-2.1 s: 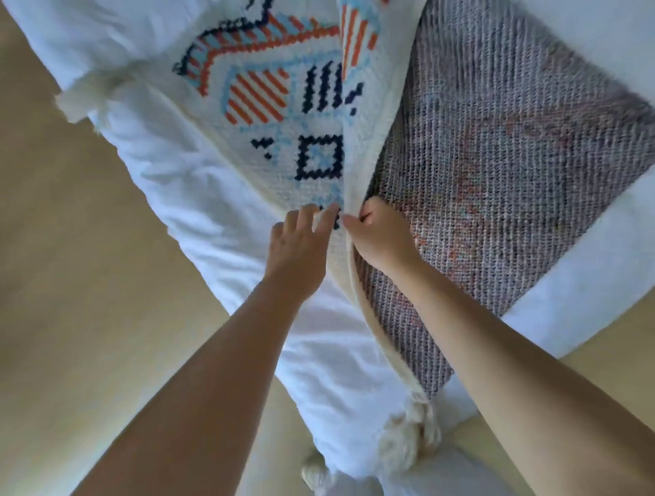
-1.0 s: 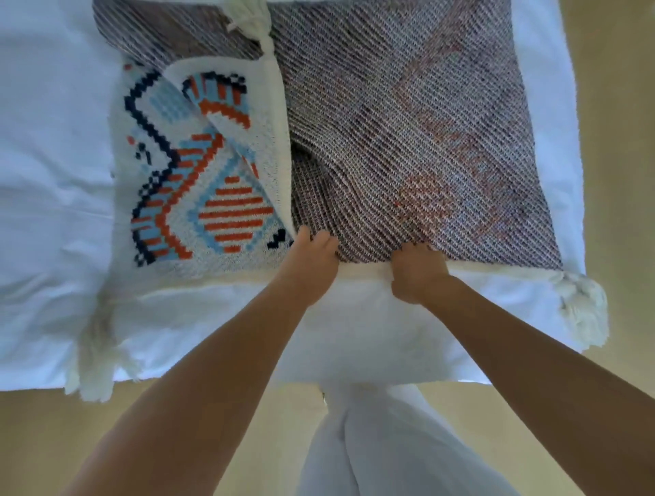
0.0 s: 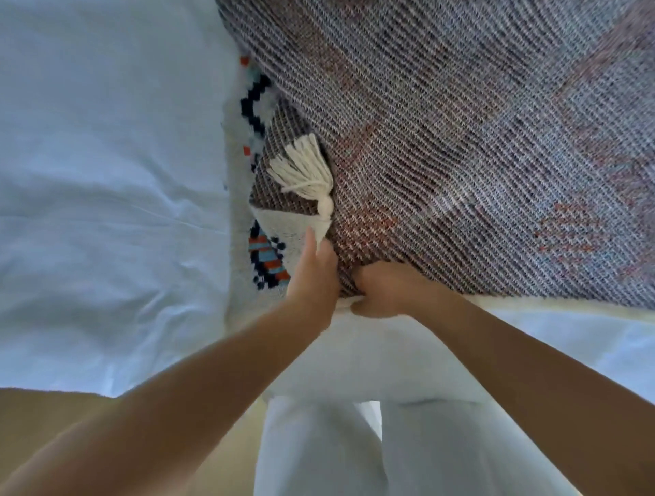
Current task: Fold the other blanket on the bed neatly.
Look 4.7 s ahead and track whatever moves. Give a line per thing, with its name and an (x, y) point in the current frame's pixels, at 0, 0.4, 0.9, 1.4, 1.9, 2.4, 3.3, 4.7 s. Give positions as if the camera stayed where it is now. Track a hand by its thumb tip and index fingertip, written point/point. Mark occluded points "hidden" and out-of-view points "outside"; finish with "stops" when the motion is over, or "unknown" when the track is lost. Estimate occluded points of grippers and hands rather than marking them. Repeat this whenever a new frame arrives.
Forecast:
patterned knit blanket with tassels: (466, 133) (436, 149) (384, 163) (369, 163) (367, 149) (388, 118) (343, 139) (390, 162)
left hand: (325, 298)/(324, 267) (256, 292)/(258, 290) (240, 318)/(237, 307) (236, 342)/(231, 333) (221, 351)/(229, 326) (244, 108)/(251, 117) (239, 53)/(230, 57) (242, 309)/(226, 291)
right hand: (352, 301)/(359, 290) (323, 299)/(332, 283) (247, 296)/(269, 289) (226, 265)/(231, 275) (213, 261)/(223, 272) (248, 98)/(263, 102) outside (272, 298)/(273, 272)

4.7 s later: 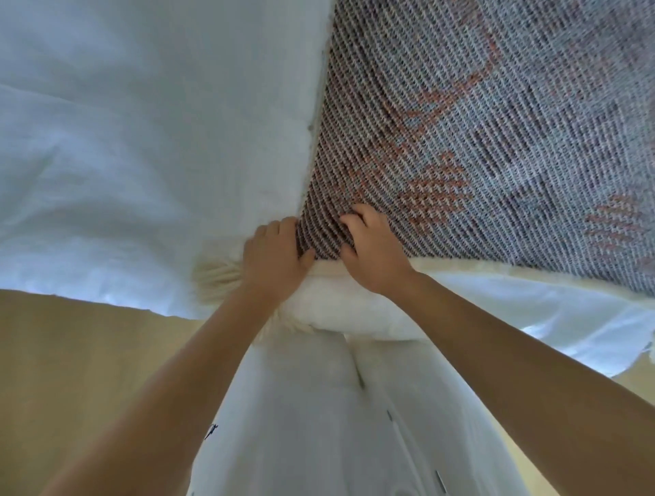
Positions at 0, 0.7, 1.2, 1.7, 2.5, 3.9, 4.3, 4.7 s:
patterned knit blanket with tassels: (517, 123) (569, 133) (645, 131) (626, 131) (476, 94) (449, 90) (486, 65) (428, 89)
left hand: (313, 247)/(292, 226) (606, 287)/(601, 251) outside (643, 238)/(634, 251) (345, 250)/(339, 245) (359, 105)/(343, 94) outside outside
right hand: (346, 240)/(344, 214) (651, 267)/(645, 259) outside outside (378, 148)/(379, 162) (376, 124)/(378, 120) (418, 37)/(420, 17) outside

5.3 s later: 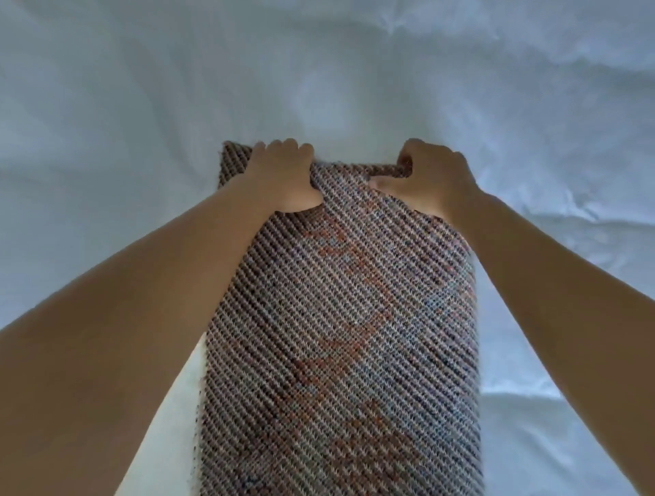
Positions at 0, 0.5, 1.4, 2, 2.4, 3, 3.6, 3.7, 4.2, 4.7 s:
patterned knit blanket with tassels: (343, 332) (346, 318) (348, 333) outside (357, 478) (348, 477) (343, 437) (342, 444) (346, 439) (338, 456)
left hand: (318, 190)/(307, 152) (322, 192)/(301, 158) (278, 196)/(281, 188) (280, 488)/(301, 424) outside outside (299, 388)/(242, 340) (287, 392)/(215, 359) outside/(192, 466) (272, 468)/(246, 429)
right hand: (369, 177)/(398, 168) (416, 187)/(454, 184) (420, 213)/(425, 202) (493, 485)/(501, 454) outside outside (404, 388)/(440, 351) (403, 388)/(449, 356) (399, 462)/(449, 419) (401, 475)/(432, 454)

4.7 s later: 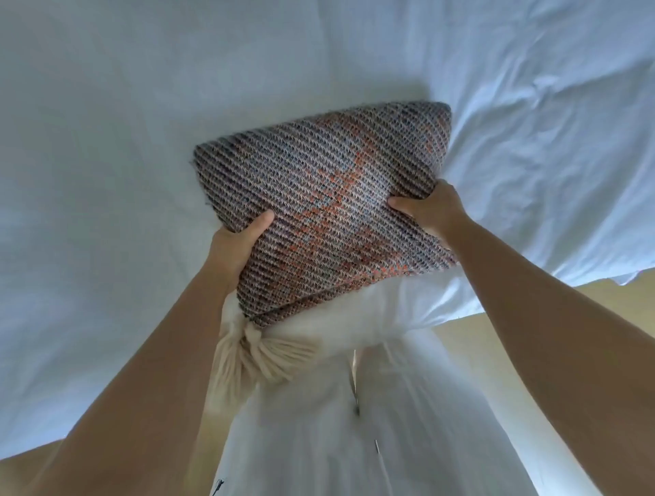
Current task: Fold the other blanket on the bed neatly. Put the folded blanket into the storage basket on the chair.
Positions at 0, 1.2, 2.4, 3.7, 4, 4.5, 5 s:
patterned knit blanket with tassels: (333, 205) outside outside outside outside outside outside
left hand: (276, 210)/(255, 216) outside outside outside outside outside outside
right hand: (386, 199)/(414, 190) outside outside outside outside outside outside

